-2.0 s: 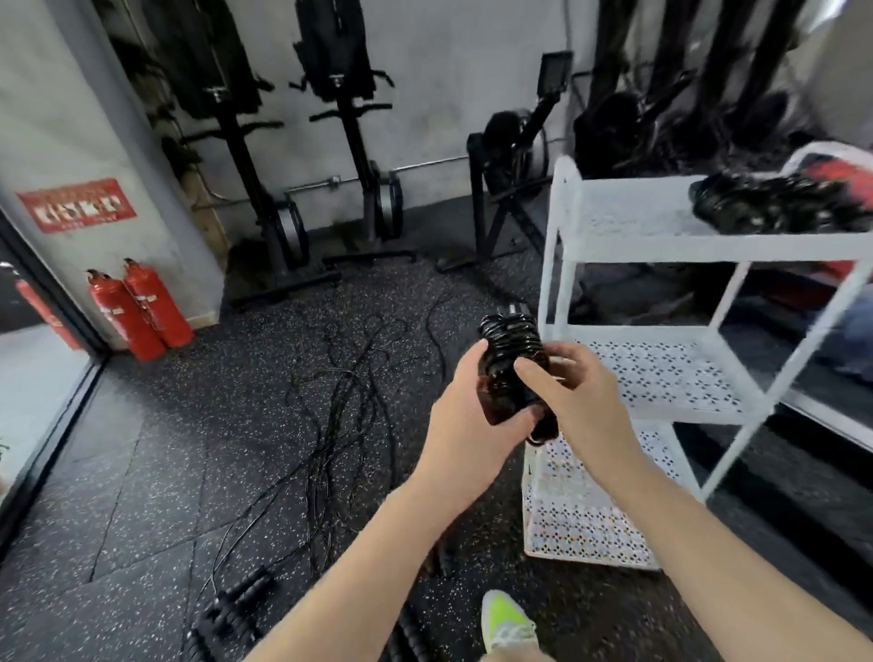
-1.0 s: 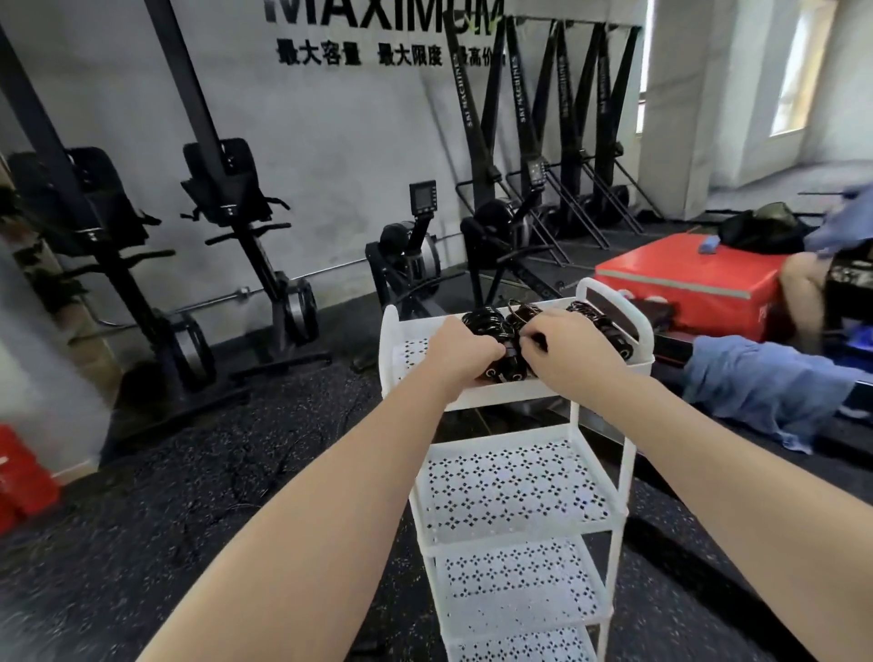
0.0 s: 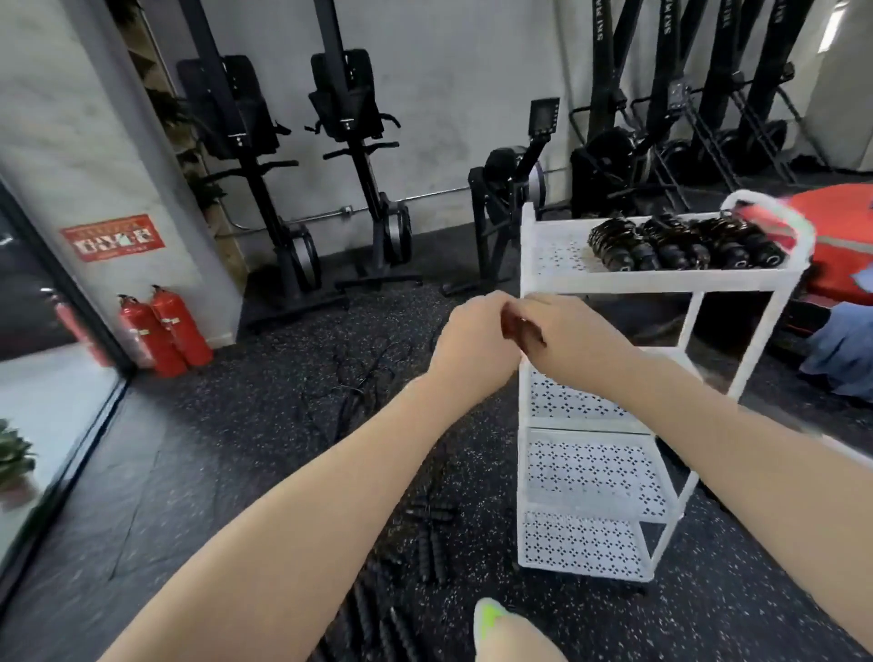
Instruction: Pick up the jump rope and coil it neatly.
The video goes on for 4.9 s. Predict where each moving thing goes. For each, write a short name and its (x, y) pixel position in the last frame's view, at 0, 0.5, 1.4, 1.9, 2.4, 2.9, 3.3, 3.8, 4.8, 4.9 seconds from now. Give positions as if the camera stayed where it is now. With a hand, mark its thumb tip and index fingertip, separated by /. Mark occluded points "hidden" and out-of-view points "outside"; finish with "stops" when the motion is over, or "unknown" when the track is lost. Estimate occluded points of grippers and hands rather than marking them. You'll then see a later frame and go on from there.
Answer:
black jump rope with foam handles: hidden (367, 612) (367, 612) (356, 607) (343, 586) (346, 631) (338, 632) (363, 617) (378, 617) (376, 613)
left hand: (498, 343)/(517, 326) (328, 542)/(335, 526) (365, 600)/(344, 596) (365, 599)/(333, 601) (352, 578)/(319, 585) (339, 633)/(319, 620) (324, 638)/(310, 619) (328, 617)/(341, 578) (336, 608)/(341, 576) (331, 604)/(340, 575)
right hand: (525, 327)/(505, 328) (363, 544)/(356, 542) (380, 606)/(378, 612) (376, 593)/(371, 594) (332, 547)/(338, 566) (324, 585)/(318, 589) (341, 537)/(341, 547) (348, 577)/(354, 584) (342, 556)/(339, 562) (338, 570)/(340, 568)

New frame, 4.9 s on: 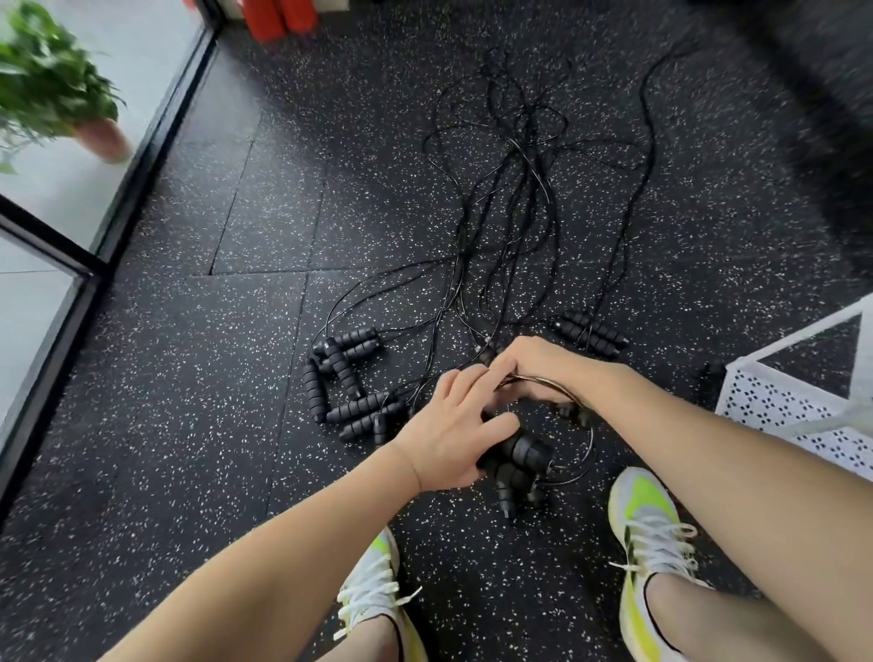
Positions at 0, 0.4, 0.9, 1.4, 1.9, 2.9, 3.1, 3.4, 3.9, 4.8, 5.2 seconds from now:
black jump rope with foam handles: (510, 453) (514, 447) (512, 467) (524, 498) (526, 497) (539, 469) (545, 475) (546, 481) (556, 490) (535, 413) (573, 384)
left hand: (476, 450)/(498, 419) (492, 436)/(512, 412) (469, 453)/(511, 432) (515, 458)/(530, 462) (526, 459)/(533, 459) (528, 438)/(549, 441) (538, 442)/(558, 443) (548, 440)/(562, 445) (552, 450)/(574, 452) (497, 437)/(547, 371) (598, 424)/(557, 382)
right hand: (490, 404)/(492, 403) (511, 399)/(481, 377) (506, 382)/(487, 385) (548, 373)/(529, 362) (532, 388)/(515, 379) (533, 409)/(515, 396) (541, 395)/(524, 377) (550, 407)/(532, 402) (559, 397)/(560, 396) (669, 365)/(664, 365) (728, 336)/(680, 331)

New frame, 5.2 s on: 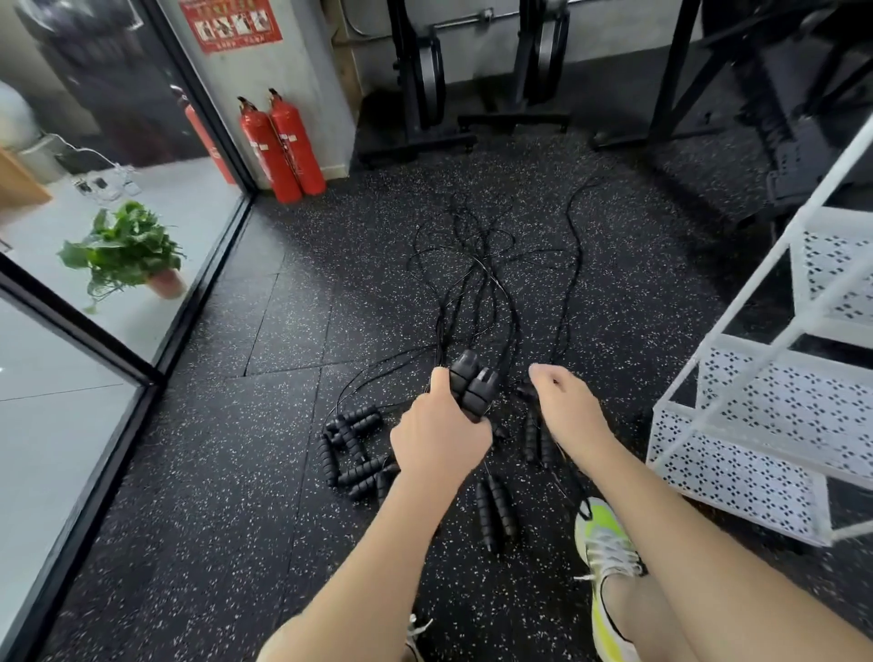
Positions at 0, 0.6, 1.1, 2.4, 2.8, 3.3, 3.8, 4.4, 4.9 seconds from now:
black jump rope with foam handles: (467, 396) (478, 386) (465, 376) (407, 344) (455, 348) (479, 391) (461, 375) (449, 363) (447, 393)
left hand: (478, 413)/(453, 393) (505, 396)/(472, 377) (468, 408)/(463, 384) (433, 333)/(419, 319) (488, 331)/(471, 322) (486, 416)/(485, 358) (461, 392)/(461, 359) (445, 376)/(435, 357) (429, 408)/(432, 379)
right hand: (530, 362)/(525, 365) (489, 355)/(482, 373) (511, 308)/(497, 319) (470, 356)/(450, 385) (486, 341)/(478, 369) (495, 345)/(525, 381) (501, 349)/(501, 366) (494, 350)/(484, 368) (475, 403)/(483, 404)

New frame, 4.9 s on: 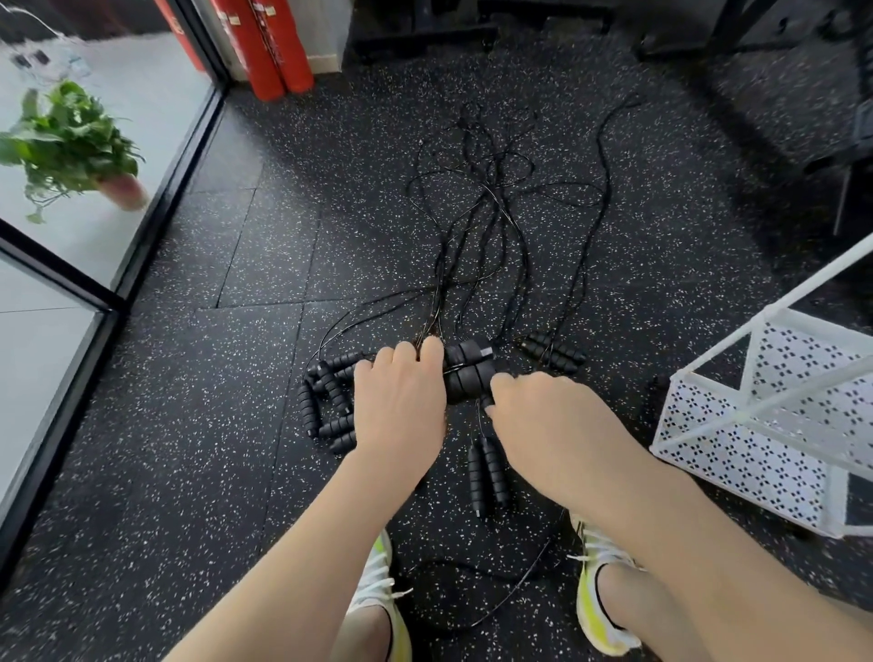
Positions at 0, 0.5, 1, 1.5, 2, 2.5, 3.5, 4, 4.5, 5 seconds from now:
black jump rope with foam handles: (450, 375) (497, 426) (454, 355) (438, 366) (501, 416) (501, 403) (454, 382) (496, 406) (515, 411) (477, 355)
left hand: (424, 388)/(430, 352) (458, 427)/(490, 383) (418, 380)/(431, 334) (409, 380)/(415, 339) (461, 416)/(491, 380) (459, 385)/(489, 358) (429, 397)/(437, 372) (452, 412)/(471, 392) (481, 413)/(505, 338) (446, 373)/(439, 330)
right hand: (488, 398)/(499, 400) (506, 382)/(526, 381) (487, 383)/(468, 398) (464, 414)/(479, 431) (511, 379)/(526, 365) (514, 344)/(513, 375) (476, 382)/(461, 371) (506, 375)/(500, 372) (523, 369)/(508, 366) (457, 372)/(465, 396)

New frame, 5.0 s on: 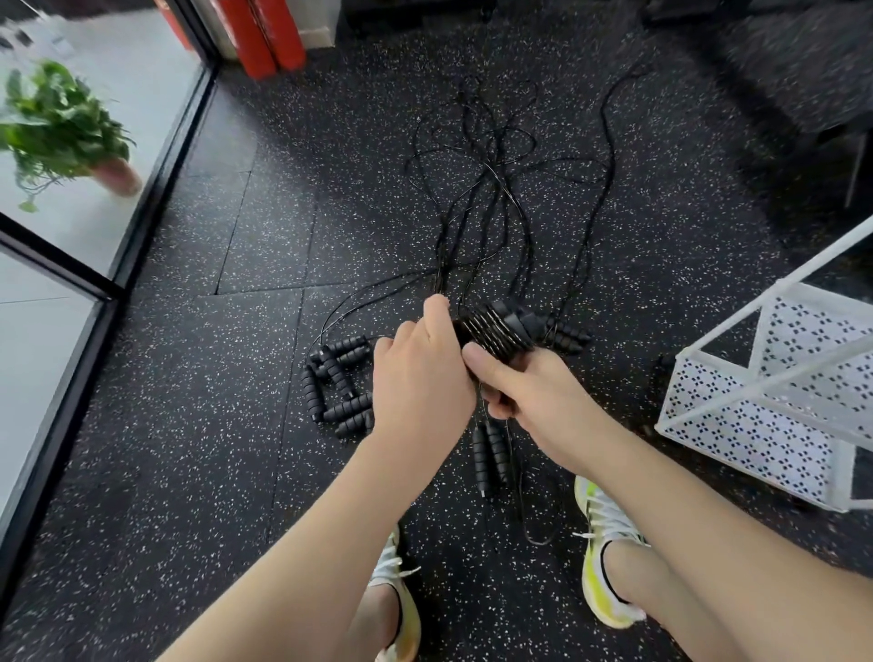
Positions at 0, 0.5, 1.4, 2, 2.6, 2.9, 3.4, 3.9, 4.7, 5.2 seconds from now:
black jump rope with foam handles: (483, 334) (471, 324) (532, 395) (516, 304) (482, 324) (532, 372) (577, 390) (496, 298) (486, 329) (536, 387)
left hand: (452, 354)/(443, 309) (453, 363)/(454, 308) (474, 390)/(516, 342) (498, 354)/(478, 289) (454, 366)/(453, 303) (475, 380)/(503, 328) (520, 406)/(549, 328) (499, 351)/(458, 269) (452, 369)/(445, 307) (484, 410)/(511, 343)
right hand: (463, 351)/(471, 376) (482, 354)/(501, 377) (530, 353)/(526, 340) (522, 338)/(523, 366) (516, 352)/(491, 335) (524, 364)/(526, 348) (560, 334)/(551, 325) (503, 360)/(489, 367) (497, 379)/(479, 369) (528, 348)/(525, 343)

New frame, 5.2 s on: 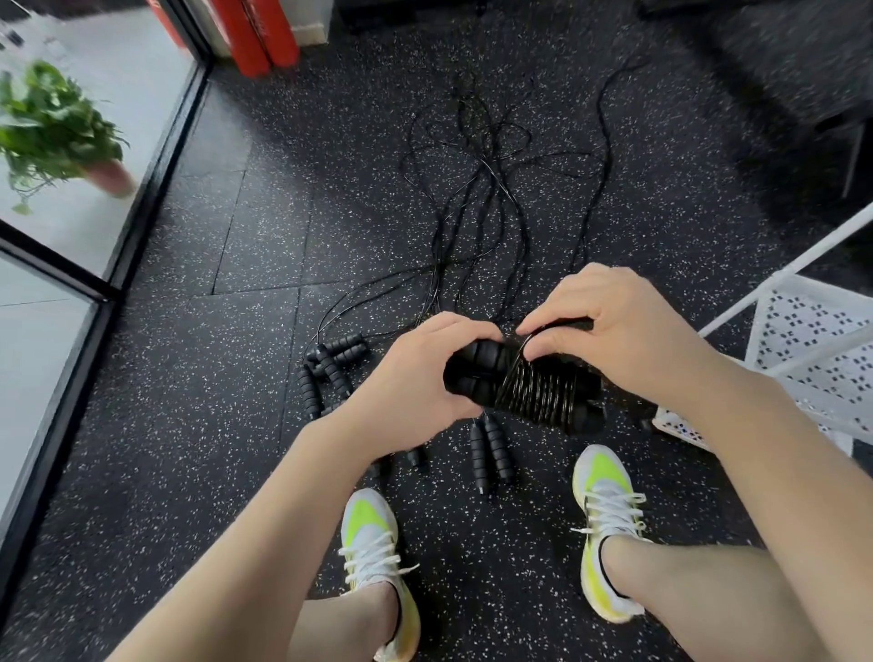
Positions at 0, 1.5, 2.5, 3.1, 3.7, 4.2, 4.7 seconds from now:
black jump rope with foam handles: (527, 385) (524, 295) (475, 281) (483, 295) (485, 297) (490, 302) (490, 308)
left hand: (476, 408)/(502, 341) (491, 370)/(505, 302) (492, 343)/(450, 285) (500, 355)/(463, 307) (501, 359)/(450, 288) (496, 366)/(458, 295) (492, 369)/(463, 300)
right hand: (518, 346)/(515, 341) (492, 283)/(479, 353) (519, 315)/(488, 301) (514, 324)/(494, 317) (501, 342)/(490, 310) (503, 342)/(487, 312) (503, 332)/(502, 323)

